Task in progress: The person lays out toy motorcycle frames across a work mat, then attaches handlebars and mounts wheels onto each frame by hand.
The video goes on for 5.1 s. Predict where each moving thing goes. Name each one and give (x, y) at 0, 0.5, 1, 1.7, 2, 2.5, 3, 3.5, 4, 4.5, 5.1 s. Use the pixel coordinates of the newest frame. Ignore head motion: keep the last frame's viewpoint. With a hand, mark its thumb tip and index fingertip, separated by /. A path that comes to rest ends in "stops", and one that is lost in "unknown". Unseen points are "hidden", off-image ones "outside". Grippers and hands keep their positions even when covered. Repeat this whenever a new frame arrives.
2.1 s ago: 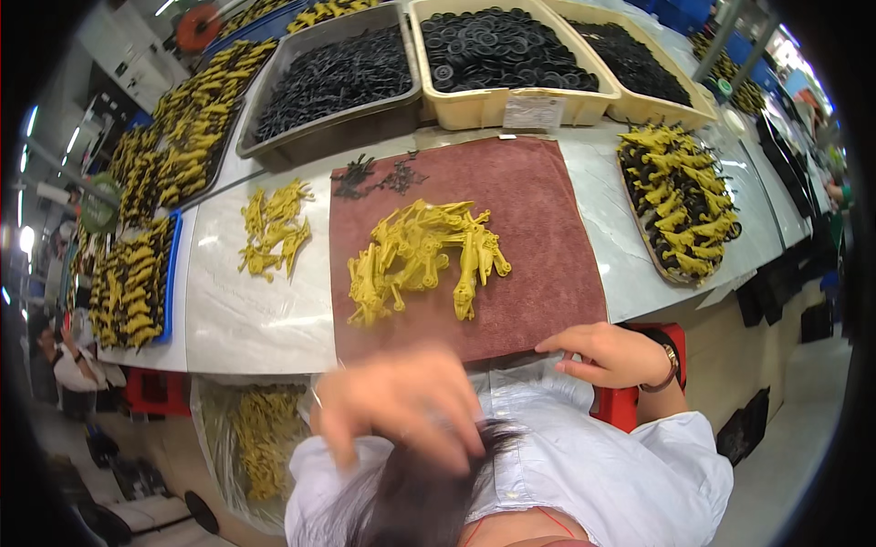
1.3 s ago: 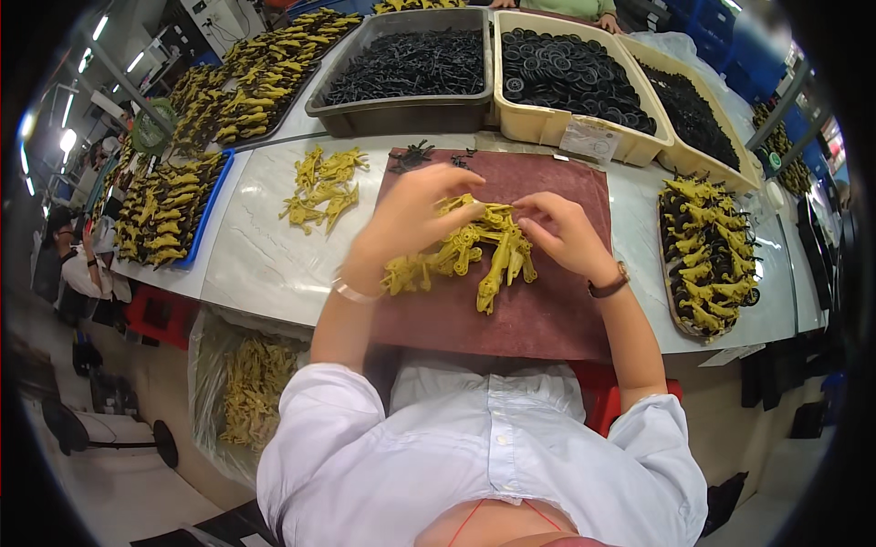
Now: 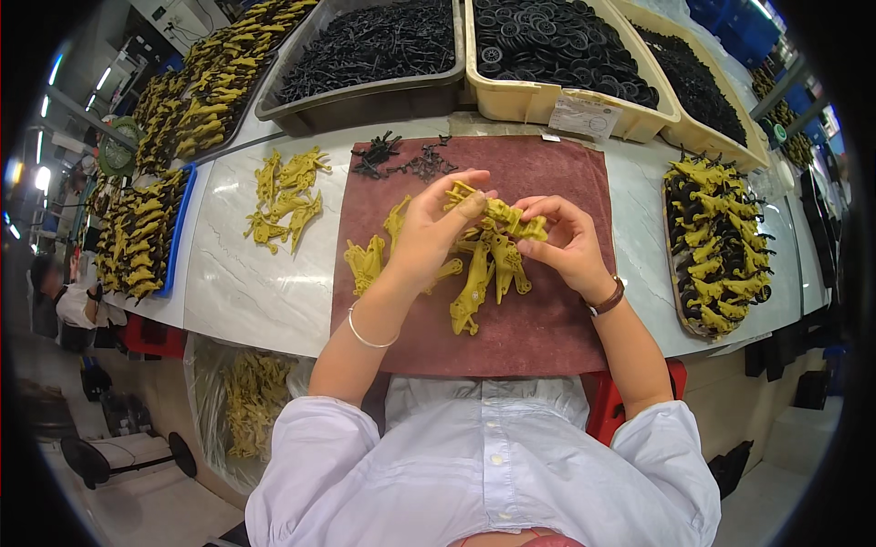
yellow toy motorcycle frame half: (495, 216) (497, 208) (490, 216) (482, 204) (485, 208) (491, 206) (502, 189) (497, 197) (492, 214) (497, 209) (489, 182)
yellow toy motorcycle frame half: (501, 215) (502, 207) (494, 217) (486, 203) (489, 207) (495, 205) (506, 188) (500, 196) (497, 210) (528, 179) (635, 176)
left hand: (483, 201)/(487, 177) (477, 197)/(479, 177) (481, 201)/(481, 182) (475, 199)/(467, 167) (476, 199)/(467, 166) (480, 204)/(472, 170) (483, 206)/(477, 171) (474, 192)/(474, 169) (466, 202)/(479, 202) (468, 203)/(473, 195) (464, 197)/(463, 180)
right hand: (523, 246)/(522, 223) (530, 232)/(524, 223) (513, 249)/(500, 207) (522, 241)/(504, 201) (519, 240)/(503, 204) (530, 235)/(510, 199) (534, 220)/(529, 192) (530, 234)/(517, 197) (522, 238)/(515, 207) (558, 207)/(546, 184) (627, 201)/(635, 179)

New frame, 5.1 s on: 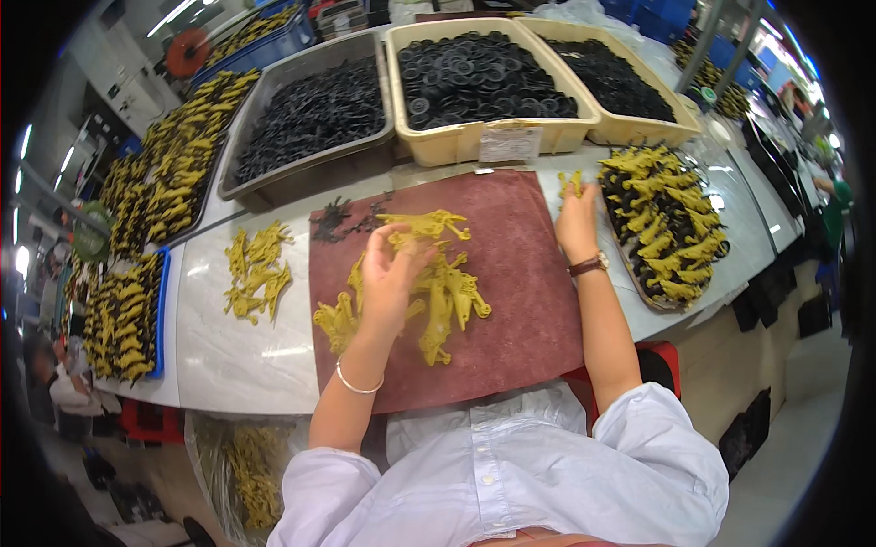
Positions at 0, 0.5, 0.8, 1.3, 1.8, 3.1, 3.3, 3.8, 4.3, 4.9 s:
yellow toy motorcycle frame half: (430, 226) (441, 229) (459, 238) (502, 198) (491, 200) (485, 194) stops
yellow toy motorcycle frame half: hidden hidden hidden hidden hidden (473, 235) (474, 227) (471, 230) (455, 237) (462, 239)
left hand: (411, 243)/(408, 228) (418, 247)/(423, 225) (441, 257)/(446, 230) (455, 293)/(454, 261) (431, 270)/(436, 253) (451, 254)/(451, 233) (464, 265)/(461, 241) (441, 249)/(431, 219) (463, 275)/(455, 261) (451, 274)/(464, 248)
right hand: (568, 210)/(571, 188) (549, 196)/(557, 173) (482, 253)/(468, 221) (518, 211)/(518, 188) (513, 215)/(516, 190) (472, 264)/(462, 223) (479, 247)/(475, 203) (495, 232)/(476, 215) (496, 228)/(482, 208) (473, 274)/(473, 249)

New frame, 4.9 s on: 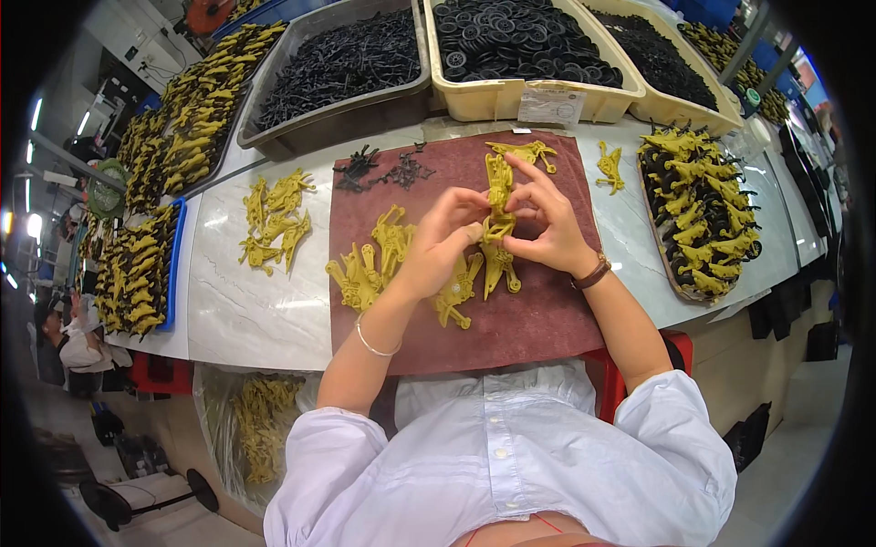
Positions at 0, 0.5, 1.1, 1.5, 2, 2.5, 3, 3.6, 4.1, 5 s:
yellow toy motorcycle frame half: (497, 198) (485, 233) (472, 207) (468, 227) (469, 205) (486, 209) (525, 204) hidden hidden (536, 204)
yellow toy motorcycle frame half: (501, 197) (489, 231) (476, 202) (481, 195) (588, 155) (612, 162) stops
yellow toy motorcycle frame half: (498, 267) (498, 267) (498, 267) (498, 267) (498, 267) (498, 267) (501, 265) (497, 222) (489, 217) (469, 211)
yellow toy motorcycle frame half: hidden hidden hidden hidden hidden hidden (504, 262) (502, 218) (494, 213) (472, 208)
left hand: (483, 234)/(499, 207) (461, 200)/(465, 191) (445, 190)/(437, 167) (438, 196)/(455, 179) (435, 193)/(439, 176) (461, 202)/(460, 191) (506, 288)/(510, 228) (496, 225)/(494, 205) (480, 222)/(473, 202) (441, 194)/(431, 174)
right hand: (505, 237)/(507, 210) (496, 260)/(484, 220) (498, 228)/(487, 196) (501, 226)/(487, 199) (596, 158)/(603, 134) (526, 198)/(524, 162) (541, 195)/(537, 194) (532, 205)/(510, 179) (520, 214)/(502, 198) (505, 234)/(483, 199)

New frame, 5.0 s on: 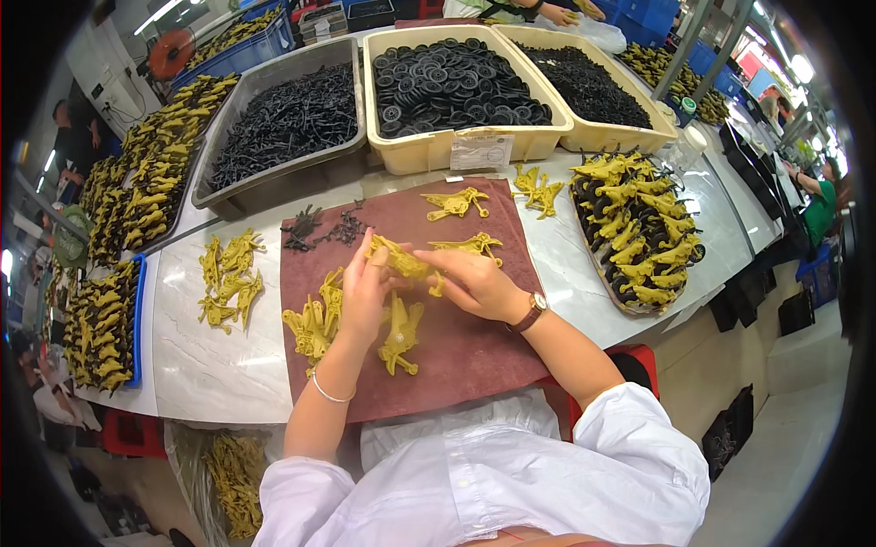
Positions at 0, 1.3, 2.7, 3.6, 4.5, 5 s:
yellow toy motorcycle frame half: (404, 264) (408, 268) (456, 282) (493, 312) stops
yellow toy motorcycle frame half: (408, 260) (412, 263) (556, 211) (557, 245) stops
left hand: (379, 249)/(370, 230) (381, 260)/(396, 254) (438, 301)/(443, 283) (360, 456)/(380, 324) unknown
right hand: (442, 281)/(417, 250) (441, 272)/(428, 258) (560, 232)/(558, 199) (724, 400)/(731, 297) unknown

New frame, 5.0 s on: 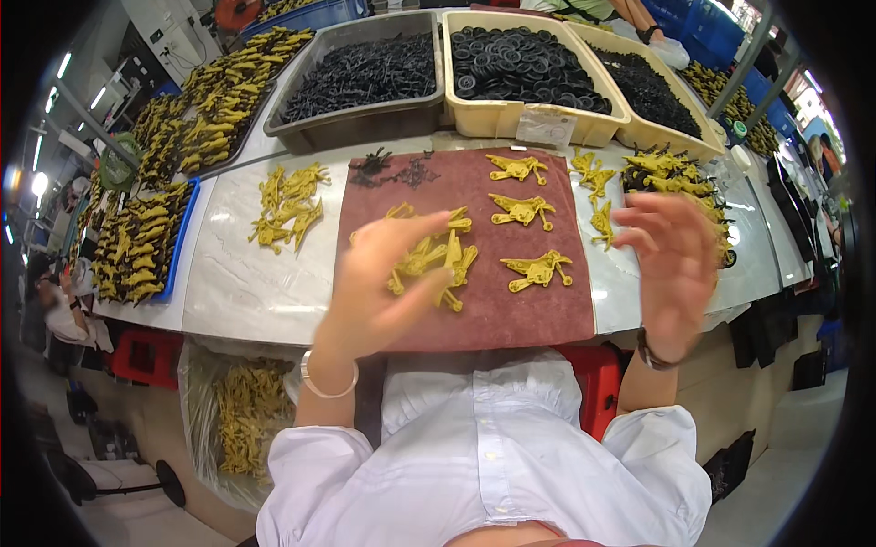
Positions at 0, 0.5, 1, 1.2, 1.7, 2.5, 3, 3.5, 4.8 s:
yellow toy motorcycle frame half: (453, 269) (451, 269) (483, 291) (506, 298) (488, 315) (490, 320) (511, 317) (512, 328) (546, 308)
yellow toy motorcycle frame half: (454, 267) (454, 267) (487, 287) (512, 295) (493, 312) (545, 289) (605, 194) (597, 217) (597, 217)
left hand: (446, 291)/(446, 228) (457, 310)/(454, 286) (444, 310)/(441, 298) (481, 333)/(480, 321) (473, 315)/(476, 298) (464, 312)/(467, 306) (515, 332)/(497, 290) (502, 349)/(501, 319) (489, 301)/(488, 267)
right hand: (671, 308)/(672, 208) (546, 285)/(553, 256) (520, 305)/(532, 258) (506, 313)/(525, 255) (509, 329)/(509, 291) (563, 301)/(557, 285) (617, 213)/(611, 197) (558, 277)/(556, 244) (562, 258)/(563, 246)

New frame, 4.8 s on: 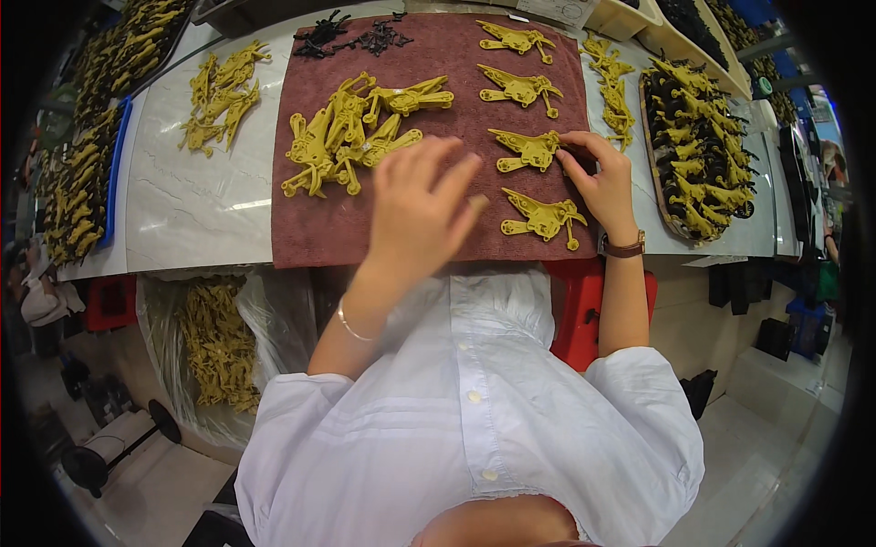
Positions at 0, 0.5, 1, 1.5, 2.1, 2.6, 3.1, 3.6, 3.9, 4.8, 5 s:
yellow toy motorcycle frame half: (387, 141) (392, 135) (398, 147) (434, 204) (416, 228) (417, 249) (435, 215) stops
yellow toy motorcycle frame half: hidden (391, 133) (392, 147) (433, 201) (425, 218) (467, 189) (634, 158) (619, 158) stops
yellow toy motorcycle frame: (415, 98) (415, 98) (415, 98) (415, 98) (415, 98) (415, 98) (415, 98) (443, 97) (432, 156) (464, 213) (467, 196)
left hand: (470, 200)/(472, 157) (401, 156)/(397, 136) (402, 163)/(396, 145) (424, 200)/(419, 179) (393, 214)/(399, 193) (380, 218)/(394, 216) (406, 213)/(386, 172) (425, 130)/(423, 98) (431, 182)/(420, 123) (440, 202)/(444, 186) (438, 185)/(450, 176)
right hand: (564, 155)/(566, 141) (528, 93)/(535, 66) (513, 126)/(512, 82) (476, 259)/(447, 217) (436, 283)/(436, 244) (498, 235)/(495, 197) (631, 199)/(640, 164) (605, 204)/(614, 169) (505, 227)/(506, 184) (500, 243)/(495, 211) (510, 217)/(495, 191)

